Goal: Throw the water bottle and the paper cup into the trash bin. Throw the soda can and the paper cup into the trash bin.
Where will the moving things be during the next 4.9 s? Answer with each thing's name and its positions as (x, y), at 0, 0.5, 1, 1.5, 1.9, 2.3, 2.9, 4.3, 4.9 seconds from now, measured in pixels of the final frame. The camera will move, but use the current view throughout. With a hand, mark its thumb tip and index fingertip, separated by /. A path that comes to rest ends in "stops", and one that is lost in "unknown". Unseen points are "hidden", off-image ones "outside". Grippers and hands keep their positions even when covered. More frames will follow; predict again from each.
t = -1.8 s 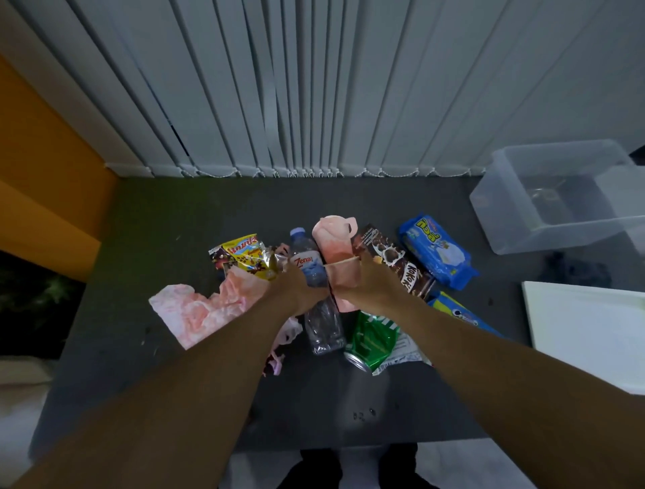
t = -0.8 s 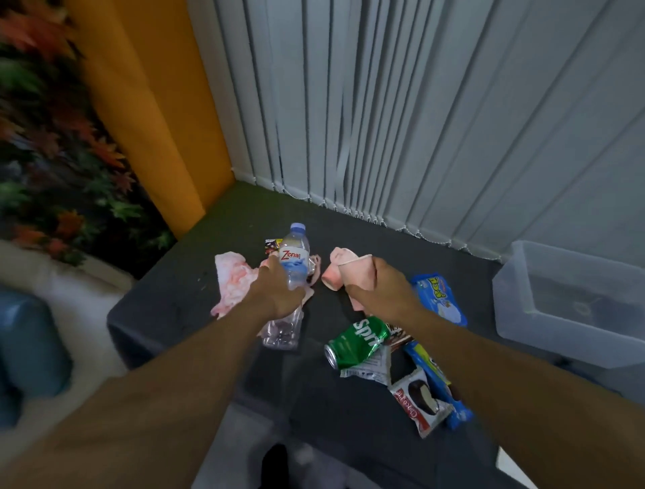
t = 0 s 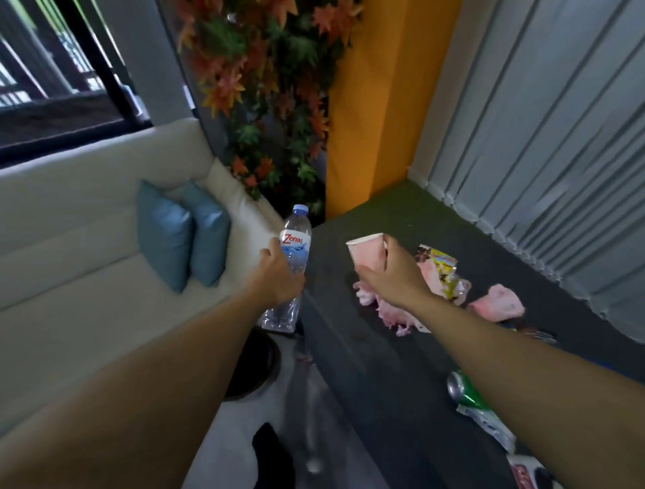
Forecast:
clear water bottle with blue cap: (288, 269) (209, 301) (213, 347) (223, 377) (236, 374) stops
pink paper cup: (370, 258) (277, 276) (273, 329) (269, 361) (257, 370) stops
left hand: (300, 273)/(279, 250) (211, 293)/(193, 282) (211, 334)/(198, 327) (221, 356)/(211, 353) (218, 345)/(209, 339) (217, 320)/(208, 309) (228, 264)/(219, 249) (515, 262)/(514, 231) (552, 298)/(555, 267)
right hand: (356, 266)/(372, 248) (246, 276)/(266, 252) (241, 322)/(259, 301) (238, 347)/(256, 330) (239, 338)/(254, 323) (236, 315)/(251, 301) (254, 265)/(270, 250) (553, 298)/(599, 289) (594, 351)/outside

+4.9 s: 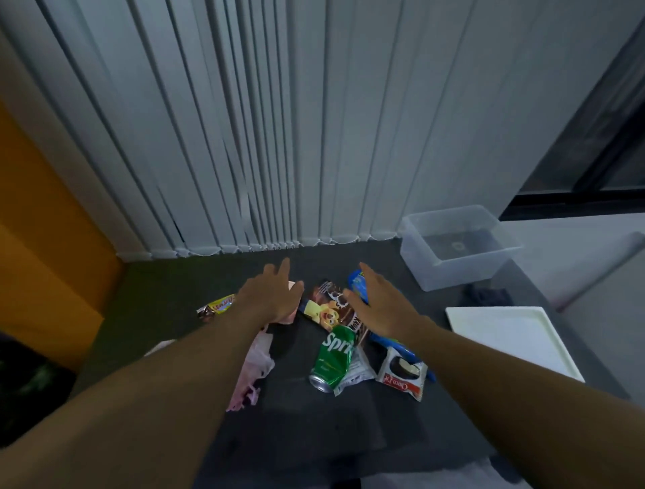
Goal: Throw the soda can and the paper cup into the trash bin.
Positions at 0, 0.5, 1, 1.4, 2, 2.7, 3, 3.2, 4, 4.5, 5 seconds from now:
pink paper cup with handle: (289, 303) (289, 303) (287, 303) (277, 304) (216, 315) (87, 439) outside outside outside outside outside
green Sprite can: (333, 359) (333, 359) (332, 366) (325, 355) (280, 315) (165, 366) (109, 446) outside outside outside outside
left hand: (301, 279)/(285, 255) (298, 296)/(279, 272) (297, 308)/(282, 283) (287, 306)/(269, 281) (230, 318)/(203, 290) (84, 456)/(25, 446) outside outside outside outside outside
right hand: (344, 289)/(362, 261) (327, 317)/(333, 297) (332, 348)/(327, 332) (330, 336)/(327, 322) (288, 307)/(289, 296) (157, 374)/(152, 361) (70, 473)/(76, 457) outside outside outside outside

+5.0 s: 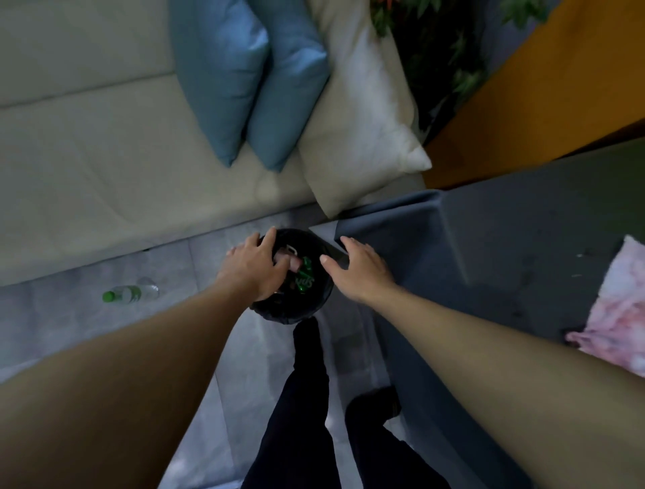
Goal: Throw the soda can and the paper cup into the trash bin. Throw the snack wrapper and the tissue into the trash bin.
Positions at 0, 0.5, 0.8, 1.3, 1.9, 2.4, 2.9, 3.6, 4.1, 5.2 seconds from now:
crumpled pink tissue: (617, 318) (617, 318) (617, 318) (617, 318) (617, 318) (617, 318) (617, 318) outside (595, 352) outside
left hand: (288, 252)/(272, 223) (332, 216)/(314, 175) (433, 210)/(416, 153) outside outside outside outside outside (642, 386)/outside outside
right hand: (323, 253)/(344, 234) (379, 222)/(398, 188) (509, 231)/(520, 184) outside outside outside outside outside outside outside

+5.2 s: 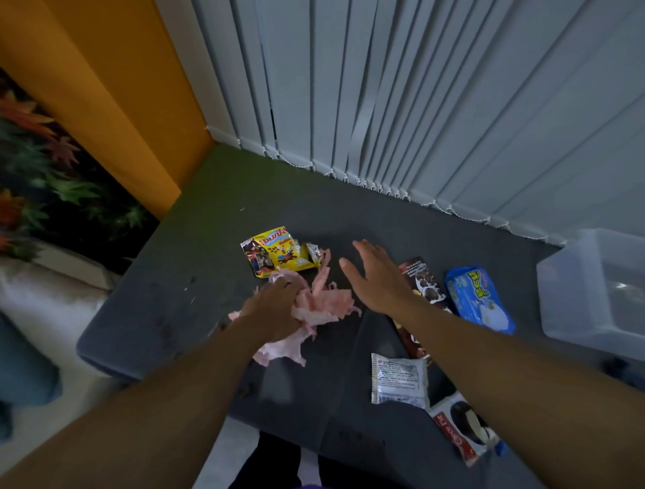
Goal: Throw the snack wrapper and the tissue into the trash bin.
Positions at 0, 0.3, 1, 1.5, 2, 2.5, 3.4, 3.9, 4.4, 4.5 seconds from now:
crumpled pink tissue: (298, 311) (300, 311) (245, 311) (216, 319) (229, 314) (288, 316) (272, 298) (220, 327) (115, 400) (94, 418)
yellow snack wrapper: (276, 252) (276, 252) (276, 252) (268, 253) (298, 238) (353, 247) (350, 236) (296, 243) (182, 295) (155, 309)
left hand: (305, 322)/(304, 291) (313, 336)/(320, 277) (248, 307)/(249, 280) (213, 314)/(214, 288) (222, 311)/(226, 286) (287, 323)/(293, 274) (270, 299)/(270, 269) (219, 327)/(208, 304) (82, 426)/(71, 404) (50, 449)/(38, 421)
right hand: (343, 259)/(355, 239) (350, 259)/(362, 240) (318, 253)/(330, 234) (276, 272)/(282, 238) (309, 252)/(298, 240) (359, 265)/(353, 262) (360, 252)/(356, 255) (308, 262)/(307, 268) (177, 325)/(178, 318) (146, 341)/(149, 337)

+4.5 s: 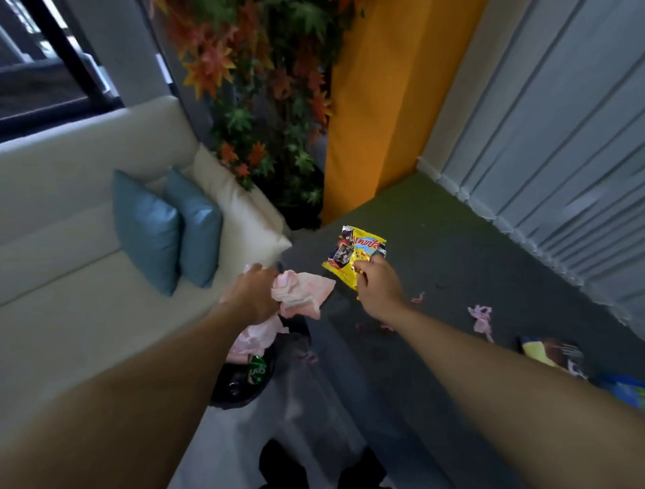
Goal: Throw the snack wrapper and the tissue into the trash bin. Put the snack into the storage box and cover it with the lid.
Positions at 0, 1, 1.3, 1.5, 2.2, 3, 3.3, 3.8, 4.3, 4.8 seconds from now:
crumpled pink tissue: (280, 305) (205, 348) (207, 355) (214, 361) (235, 371) (231, 366) stops
yellow snack wrapper: (356, 257) (249, 282) (256, 304) (259, 316) (273, 345) (249, 358) stops
left hand: (279, 300)/(276, 281) (184, 336)/(178, 328) (191, 338)/(185, 334) (198, 343)/(192, 339) (225, 358)/(216, 351) (212, 364)/(202, 351) (211, 353)/(201, 342) (199, 314)/(188, 299) (214, 258)/(200, 236) (324, 232)/(314, 205)
right hand: (361, 271)/(357, 270) (249, 293)/(249, 294) (248, 311)/(249, 311) (249, 319)/(249, 319) (260, 346)/(260, 346) (244, 355)/(242, 345) (237, 348)/(244, 333) (221, 303)/(233, 288) (244, 247)/(258, 230) (357, 232)/(371, 216)

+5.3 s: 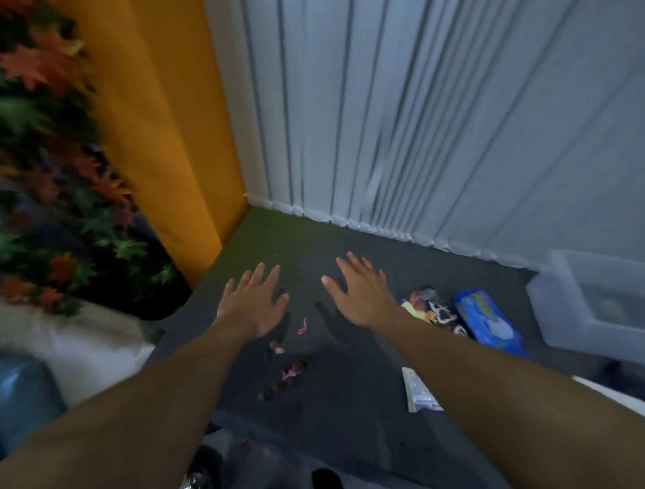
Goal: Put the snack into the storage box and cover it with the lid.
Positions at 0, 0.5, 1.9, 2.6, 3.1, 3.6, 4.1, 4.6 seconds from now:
wide blue snack pack: (489, 322) (489, 322) (489, 322) (492, 306) (542, 256) (606, 268) (576, 294) (560, 302)
long blue Cream-O cookie pack: hidden (515, 394) (515, 394) (515, 394) (515, 394) (530, 404) (507, 320) (503, 320)
left hand: (286, 290)/(277, 261) (371, 301)/(369, 270) (441, 313)/(442, 286) (433, 320)/(440, 291) (489, 354)/(488, 317) (494, 391)/(498, 375) (493, 332)/(474, 313) (489, 338)/(485, 300)
right hand: (325, 276)/(339, 257) (425, 309)/(439, 294) (478, 326)/(497, 304) (500, 322)/(495, 300) (550, 280)/(548, 258) (608, 281)/(616, 262) (581, 302)/(581, 287) (552, 313)/(552, 302)

